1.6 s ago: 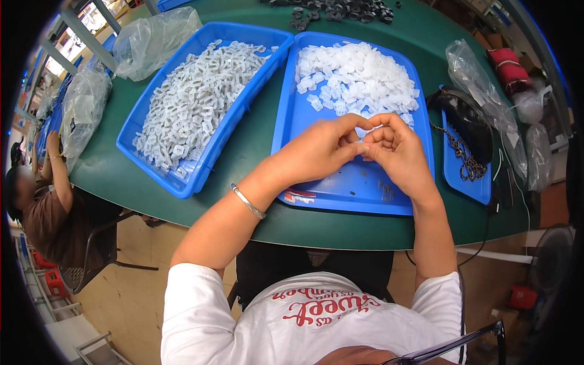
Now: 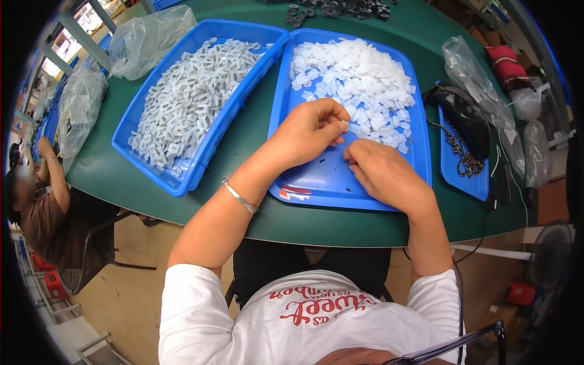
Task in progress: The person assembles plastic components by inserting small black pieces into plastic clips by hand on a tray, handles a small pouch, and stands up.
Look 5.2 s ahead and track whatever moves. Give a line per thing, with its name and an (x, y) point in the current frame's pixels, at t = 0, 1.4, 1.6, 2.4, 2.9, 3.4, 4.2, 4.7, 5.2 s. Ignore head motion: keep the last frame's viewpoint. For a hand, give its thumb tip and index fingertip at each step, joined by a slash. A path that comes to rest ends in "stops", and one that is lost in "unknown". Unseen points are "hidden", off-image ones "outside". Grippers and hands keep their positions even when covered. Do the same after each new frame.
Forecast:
small translucent white plastic clip: (346, 126) (351, 140) (347, 141) (353, 130) (357, 128) (355, 128) (356, 134) stops
left hand: (346, 127)/(347, 123) (346, 141)/(348, 139) (345, 139)/(347, 138) (348, 128)/(354, 122) (351, 128)/(354, 120) (349, 126)/(348, 119) (349, 136)/(356, 125) (349, 135)/(354, 119) (350, 135)/(357, 118)
right hand: (356, 165)/(356, 159) (358, 159)/(361, 158) (357, 160)/(357, 154) (363, 133)/(362, 130) (365, 133)/(362, 132) (370, 127)/(367, 125) (362, 136)/(364, 125) stops

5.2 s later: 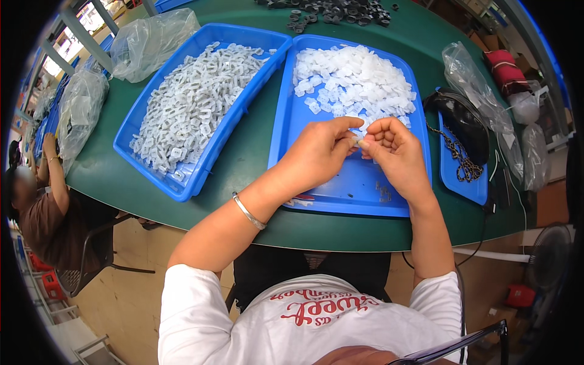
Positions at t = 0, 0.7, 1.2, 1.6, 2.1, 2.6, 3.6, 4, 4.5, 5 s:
small translucent white plastic clip: (358, 141) (358, 140) (353, 118) hidden hidden hidden hidden hidden hidden hidden
left hand: (352, 141)/(359, 125) (353, 136)/(357, 122) (348, 125)/(349, 116) (245, 56)/(236, 41) (336, 140)/(337, 132) (345, 136)/(351, 129) (351, 142)/(354, 135) (352, 143)/(352, 130) (351, 135)/(351, 127) (346, 133)/(346, 125)
right hand: (364, 143)/(367, 134) (367, 142)/(363, 137) (363, 142)/(363, 137) (335, 170)/(333, 163) (360, 144)/(364, 142) (364, 143)/(363, 137) (362, 142)/(370, 132) (365, 145)/(365, 132) (384, 174)/(388, 169) (376, 165)/(378, 164)

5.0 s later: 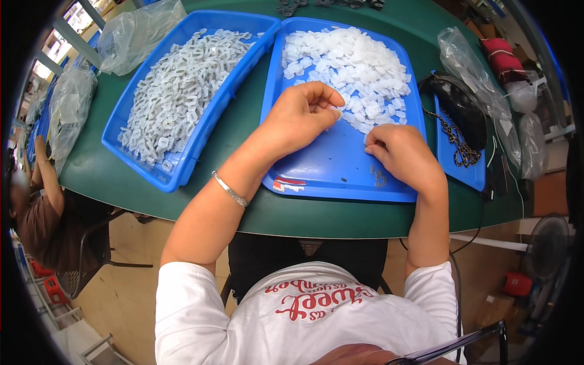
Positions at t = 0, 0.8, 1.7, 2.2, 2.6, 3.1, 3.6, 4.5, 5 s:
small translucent white plastic clip: (339, 111) (338, 110) (338, 129) (346, 125) stops
left hand: (338, 115)/(339, 107) (337, 113)/(337, 104) (339, 130)/(344, 126) (341, 126)/(346, 118) (342, 126)/(346, 116) (344, 128)/(348, 118) (345, 125)/(351, 115) (342, 121)/(348, 116) (341, 124)/(344, 116)
right hand: (371, 148)/(373, 147) (361, 154)/(364, 150) (346, 146)/(352, 140) (356, 131)/(356, 124) (353, 130)/(358, 122) (355, 129)/(359, 122) (354, 127)/(352, 121) stops

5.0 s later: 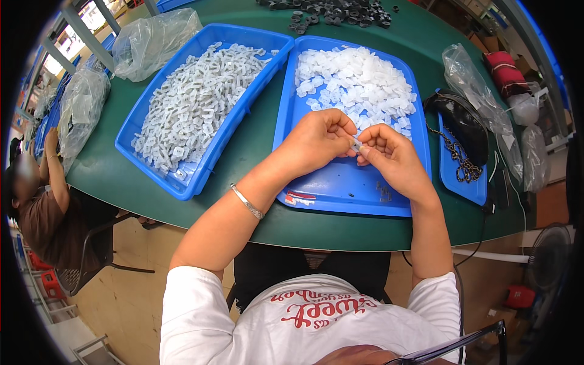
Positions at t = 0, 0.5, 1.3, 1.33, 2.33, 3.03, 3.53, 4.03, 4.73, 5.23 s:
tiny black insert piece: (351, 195) (351, 195) hidden hidden hidden hidden (361, 145) (363, 141) hidden hidden
left hand: (350, 142)/(352, 134) (361, 141)/(362, 134) (343, 129)/(353, 115) (344, 133)/(354, 119) (348, 138)/(351, 137) (350, 141)/(355, 132) (357, 141)/(360, 133) (361, 140)/(365, 128) (355, 135)/(355, 127) (351, 129)/(352, 125)
right hand: (364, 147)/(359, 140) (364, 145)/(362, 139) (356, 194)/(355, 191) (355, 193)/(355, 190) (363, 152)/(361, 148) (366, 143)/(363, 141) (365, 140)/(366, 141) (369, 136)/(368, 134) (386, 142)/(384, 140) (389, 163)/(393, 164)

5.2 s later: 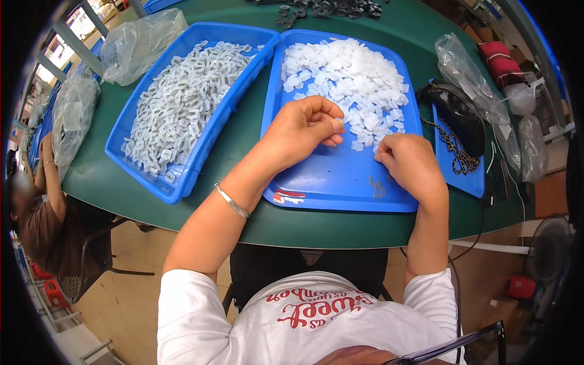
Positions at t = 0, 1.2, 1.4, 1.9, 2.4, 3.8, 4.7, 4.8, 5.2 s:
small translucent white plastic clip: (339, 122) (340, 123) (338, 122) (334, 121) (337, 125) (343, 136) (351, 132) stops
tiny black insert piece: hidden hidden (337, 122) hidden hidden (342, 136) hidden hidden hidden
left hand: (341, 123)/(342, 119) (335, 122)/(340, 117) (334, 123)/(339, 117) (329, 122)/(334, 114) (333, 128)/(338, 119) (342, 135)/(345, 123) (345, 134)/(346, 125) stops
right hand: (383, 157)/(386, 158) (359, 158)/(361, 157) (358, 162)/(360, 161) (357, 159)/(355, 149) (357, 160)/(356, 159) (357, 144)/(356, 139) (360, 134)/(359, 137) stops

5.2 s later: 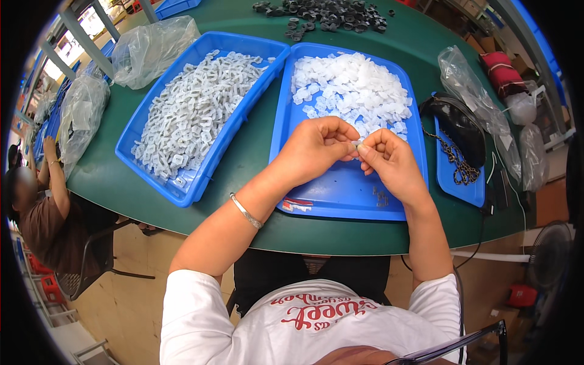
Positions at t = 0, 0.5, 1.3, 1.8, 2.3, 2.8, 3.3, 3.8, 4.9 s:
left hand: (351, 146)/(355, 139) (349, 142)/(351, 136) (350, 146)/(353, 139) (255, 59)/(253, 51) (291, 192)/(297, 184) (333, 181)/(339, 166) (343, 192)/(353, 178) (237, 249)/(247, 232) (300, 290)/(320, 285)
right hand: (360, 147)/(362, 149) (362, 146)/(361, 148) (360, 148)/(360, 150) (359, 142)/(363, 136) (405, 114)/(401, 115) (412, 225)/(416, 225) (412, 247)/(418, 246) (419, 231)/(423, 227) (420, 232)/(424, 224)

